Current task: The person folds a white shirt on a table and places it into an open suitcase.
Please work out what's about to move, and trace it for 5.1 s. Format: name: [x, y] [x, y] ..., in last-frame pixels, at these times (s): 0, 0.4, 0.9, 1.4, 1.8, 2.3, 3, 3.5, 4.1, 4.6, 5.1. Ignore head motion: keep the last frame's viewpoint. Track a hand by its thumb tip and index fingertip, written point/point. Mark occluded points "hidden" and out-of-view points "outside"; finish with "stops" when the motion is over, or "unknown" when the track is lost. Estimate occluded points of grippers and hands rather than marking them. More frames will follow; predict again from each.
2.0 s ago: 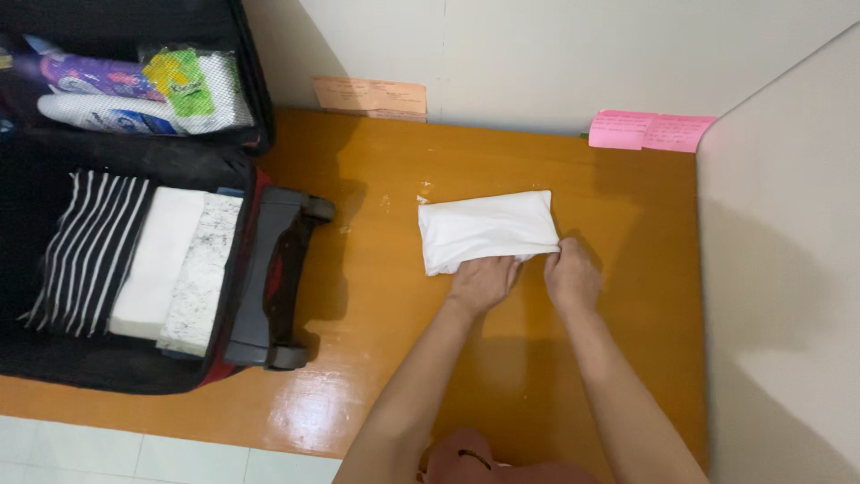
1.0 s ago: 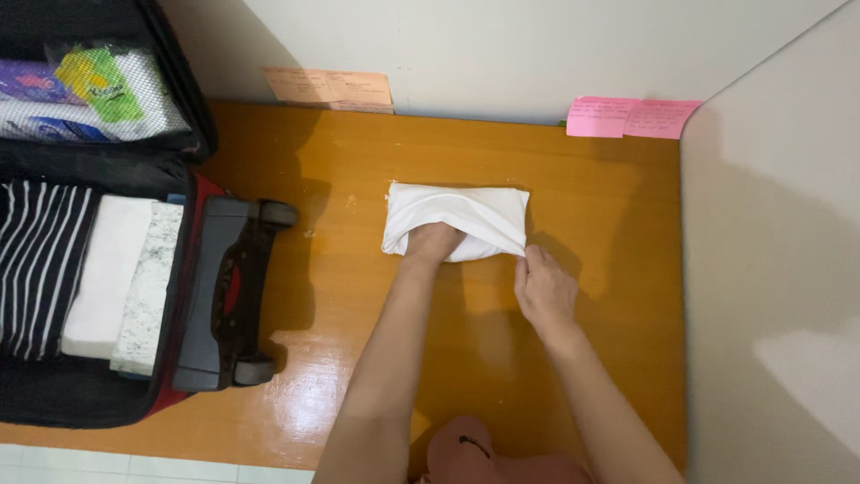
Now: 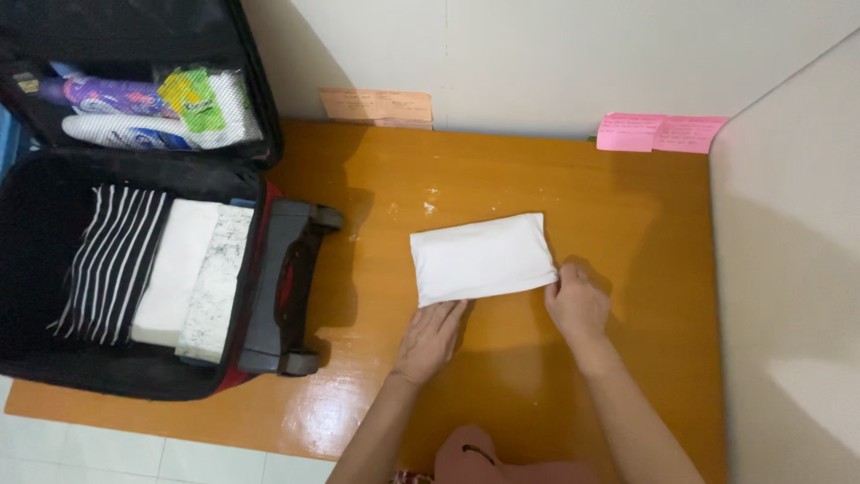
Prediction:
white folded shirt: [482, 259] [477, 258] [467, 262] [454, 265] [456, 266] [462, 267] [466, 264] [473, 267] [479, 269] [479, 270] [476, 263]
left hand: [456, 326]/[466, 296] [457, 304]/[462, 277] [414, 302]/[416, 292] [394, 310]/[397, 303] [398, 242]/[394, 249] [407, 237]/[401, 239] [422, 242]/[417, 228] [528, 249]/[528, 227] [535, 220]/[526, 222] [500, 297]/[502, 285] [494, 288]/[499, 278]
right hand: [553, 279]/[563, 275] [514, 285]/[516, 277] [461, 300]/[456, 290] [435, 307]/[436, 302] [415, 300]/[409, 314] [408, 313]/[414, 326] [456, 303]/[454, 313] [553, 281]/[545, 290] [545, 289]/[543, 294] [530, 319]/[522, 299] [494, 265]/[497, 248]

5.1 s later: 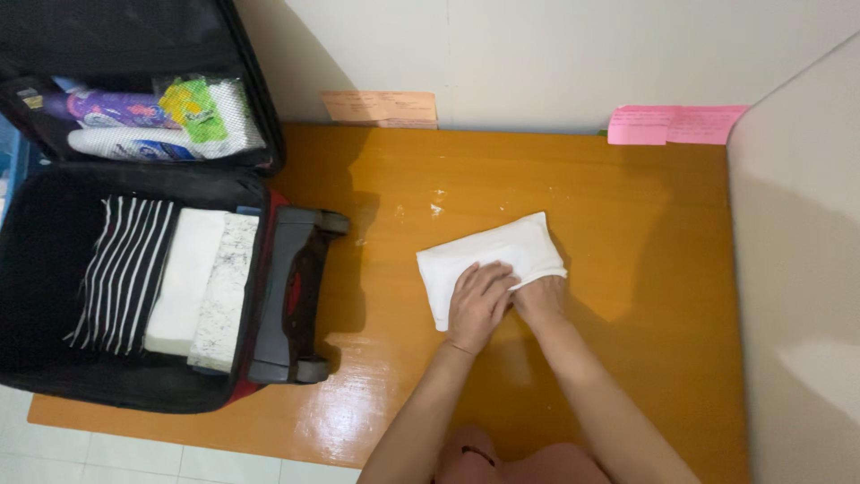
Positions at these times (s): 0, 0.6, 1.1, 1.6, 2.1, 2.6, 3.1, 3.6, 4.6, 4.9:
white folded shirt: [490, 265] [498, 257] [506, 267] [511, 265] [529, 283] [507, 311] [496, 311] [517, 314] [506, 288] [503, 287]
left hand: [509, 290]/[514, 280] [486, 298]/[485, 291] [498, 309]/[505, 277] [494, 303]/[515, 274] [490, 295]/[493, 275] [465, 282]/[463, 278] [508, 280]/[509, 261] [533, 241]/[540, 236] [480, 224]/[479, 216] [469, 323]/[462, 318]
right hand: [508, 265]/[511, 248] [512, 254]/[522, 234] [530, 302]/[533, 278] [550, 318]/[560, 293] [567, 289]/[572, 275] [574, 263]/[572, 275] [562, 288]/[569, 296] [570, 271]/[575, 272] [497, 318]/[508, 284] [493, 360]/[494, 322]

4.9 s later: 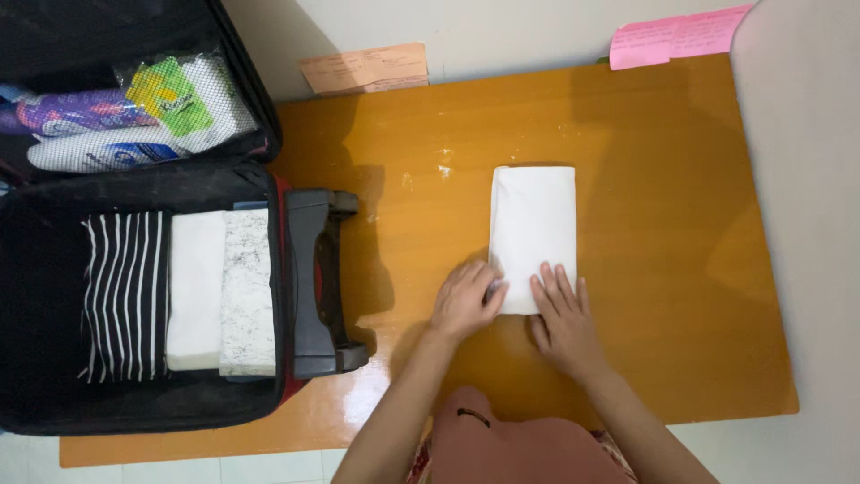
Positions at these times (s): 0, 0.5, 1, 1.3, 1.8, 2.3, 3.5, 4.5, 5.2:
white folded shirt: [533, 239] [535, 242] [544, 245] [538, 250] [541, 251] [547, 252] [564, 284] [555, 283] [556, 292]
left hand: [504, 283]/[496, 278] [495, 314]/[496, 309] [530, 283]/[524, 249] [541, 274]/[517, 245] [536, 289]/[508, 261] [537, 305]/[513, 278] [556, 314]/[551, 287] [548, 334]/[536, 309] [570, 332]/[557, 298]
right hand: [533, 315]/[529, 277] [562, 306]/[545, 278] [569, 319]/[557, 284] [554, 239]/[538, 217] [511, 208]/[502, 180] [514, 195]/[511, 167] [569, 274]/[560, 246] [582, 210]/[579, 204] [588, 247]/[595, 239]

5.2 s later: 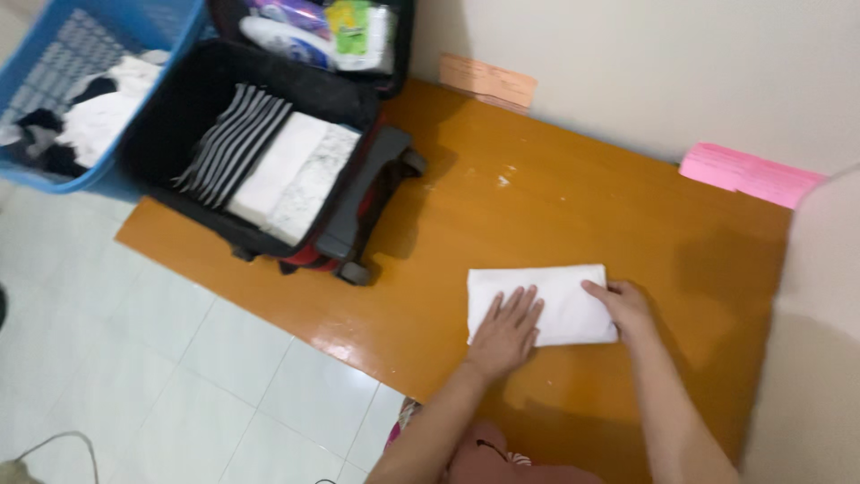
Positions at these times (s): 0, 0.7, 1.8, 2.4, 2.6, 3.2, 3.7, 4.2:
white folded shirt: [542, 305] [514, 293] [390, 224] [294, 166] [271, 147] [257, 125] [271, 142] [278, 155]
left hand: [536, 334]/[539, 302] [496, 255]/[509, 261] [311, 227]/[357, 230] [243, 217]/[246, 195] [206, 183]/[222, 174] [207, 150]/[203, 150] [224, 167]/[224, 149] [228, 173]/[244, 156]
right hand: [586, 284]/[597, 286] [512, 365]/[505, 340] [434, 172]/[440, 169] [342, 119]/[353, 110] [317, 96]/[327, 89] [282, 70]/[292, 55] [304, 100]/[314, 96] [330, 117]/[335, 113]

